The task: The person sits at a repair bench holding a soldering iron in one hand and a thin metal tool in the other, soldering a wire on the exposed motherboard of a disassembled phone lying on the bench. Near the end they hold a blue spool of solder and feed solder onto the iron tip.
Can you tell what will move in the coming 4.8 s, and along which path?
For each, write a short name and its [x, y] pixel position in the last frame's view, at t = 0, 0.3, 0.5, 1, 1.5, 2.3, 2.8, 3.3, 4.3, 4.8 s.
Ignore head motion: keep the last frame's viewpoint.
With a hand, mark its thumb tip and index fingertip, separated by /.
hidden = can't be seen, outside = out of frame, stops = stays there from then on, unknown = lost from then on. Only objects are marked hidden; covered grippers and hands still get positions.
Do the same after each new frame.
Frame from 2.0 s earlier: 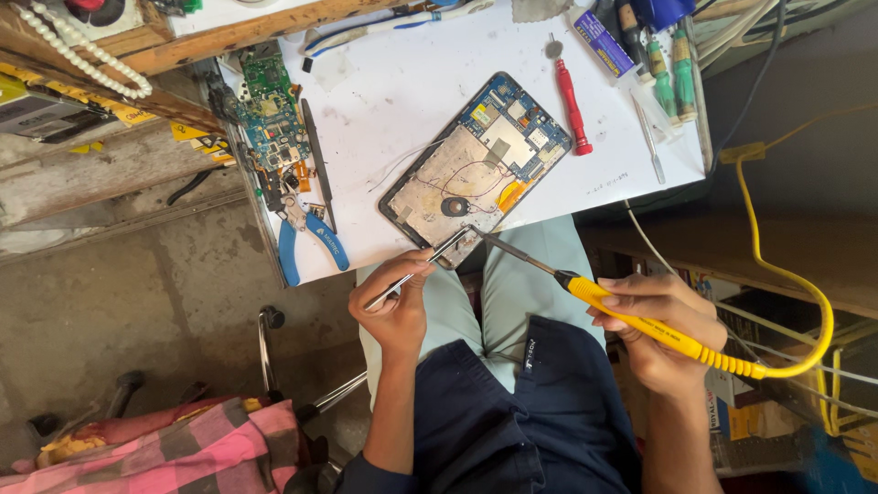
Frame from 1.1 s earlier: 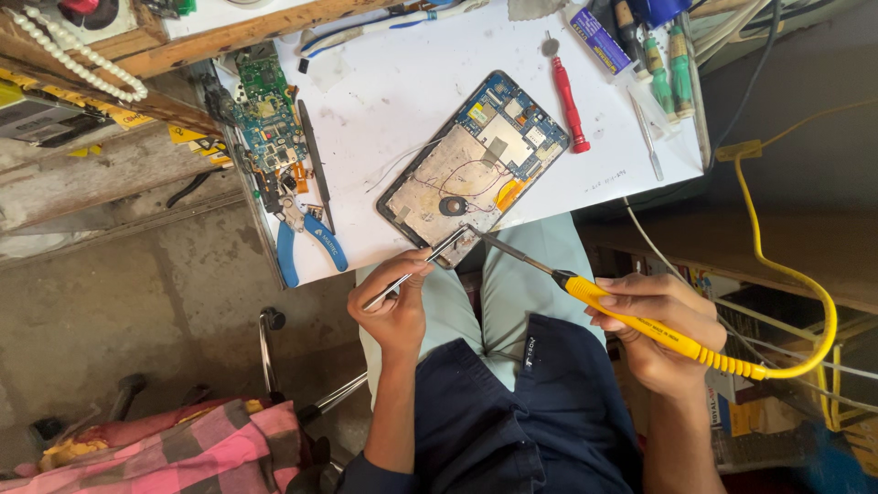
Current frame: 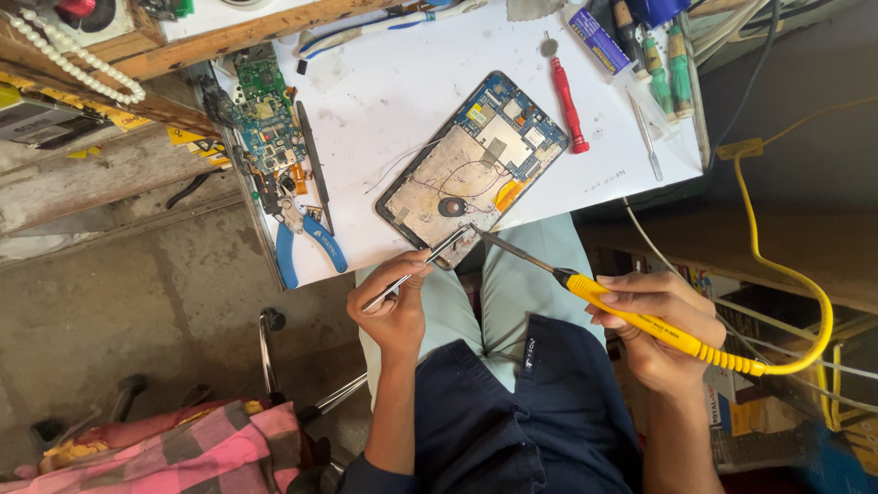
yellow soldering iron: [617, 303] [617, 305] [617, 306] [618, 306] [616, 307] [604, 318] stops
right hand: [600, 307]/[609, 297] [601, 309]/[609, 301] [598, 311]/[607, 300] [601, 309]/[608, 299] [598, 312]/[609, 303] [598, 333]/[599, 316] [595, 331]/[591, 321] [584, 327]/[592, 323] stops

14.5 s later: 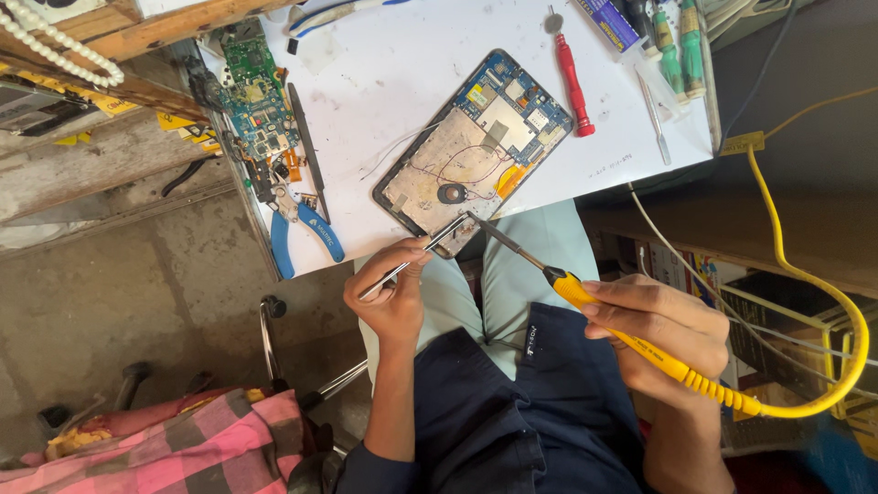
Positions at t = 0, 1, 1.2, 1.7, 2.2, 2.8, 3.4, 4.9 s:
yellow soldering iron: [605, 312] [603, 311] [610, 306] [638, 285] [617, 298] [619, 302] [627, 294] [632, 289]
right hand: [581, 316]/[595, 308] [583, 316]/[595, 308] [588, 305]/[602, 301] [629, 292]/[641, 282] [596, 302]/[607, 291] [598, 304]/[608, 295] [607, 299]/[621, 286] [619, 297]/[629, 283]

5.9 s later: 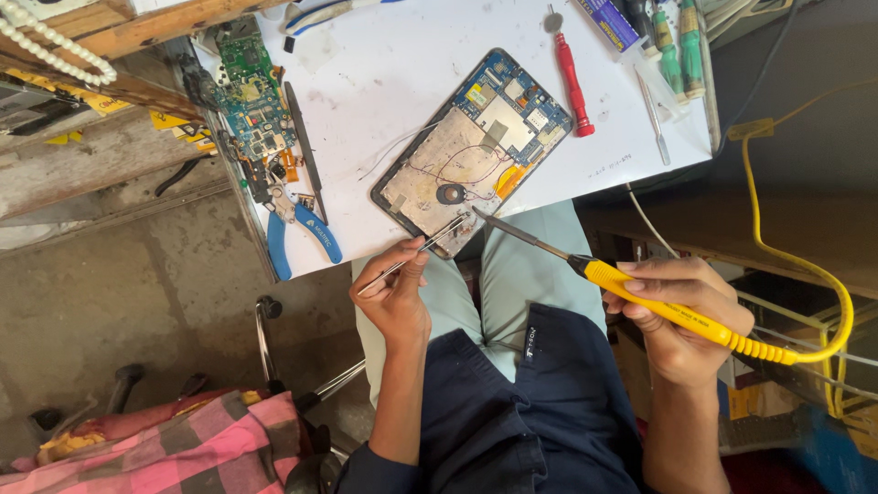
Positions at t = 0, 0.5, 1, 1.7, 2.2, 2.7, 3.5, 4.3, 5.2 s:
yellow soldering iron: [632, 290] [627, 297] [619, 298] [617, 302] [620, 298] [626, 297] [621, 299] [619, 300] [623, 290]
right hand: [622, 300]/[633, 285] [609, 305]/[624, 290] [599, 305]/[614, 290] [600, 307]/[610, 296] [599, 305]/[612, 289] [605, 301]/[621, 289] [598, 306]/[612, 291] [599, 306]/[611, 290] [610, 292]/[618, 275]

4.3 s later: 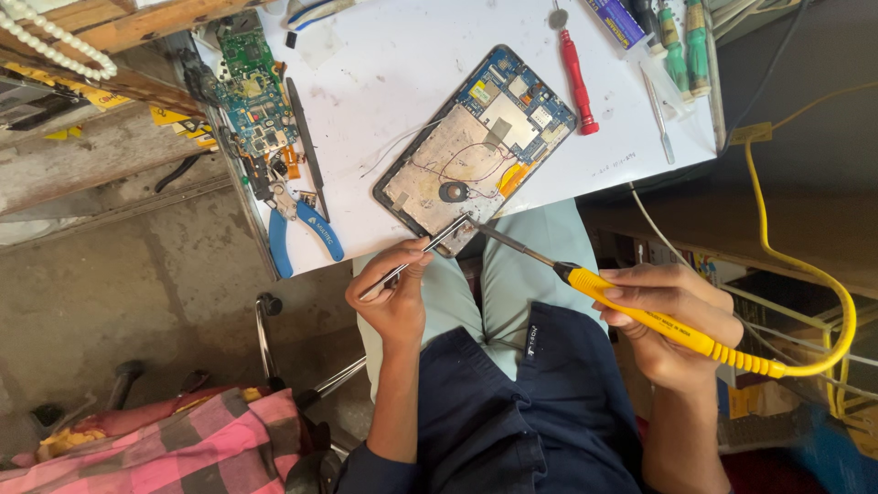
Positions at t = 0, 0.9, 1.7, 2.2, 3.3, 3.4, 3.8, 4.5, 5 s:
yellow soldering iron: [621, 299] [626, 289] [650, 276] [652, 276] [624, 292] [624, 292] [624, 294] [628, 291] [621, 280]
left hand: [428, 253]/[417, 251] [428, 251]/[415, 251] [421, 256]/[405, 250] [412, 254]/[396, 253] stops
right hand: [601, 305]/[614, 289] [613, 291]/[621, 274] [658, 289]/[661, 272] [665, 292]/[667, 272] [614, 302]/[623, 287] [613, 304]/[621, 286] [612, 305]/[621, 288] [615, 300]/[627, 283] [610, 289]/[618, 273]

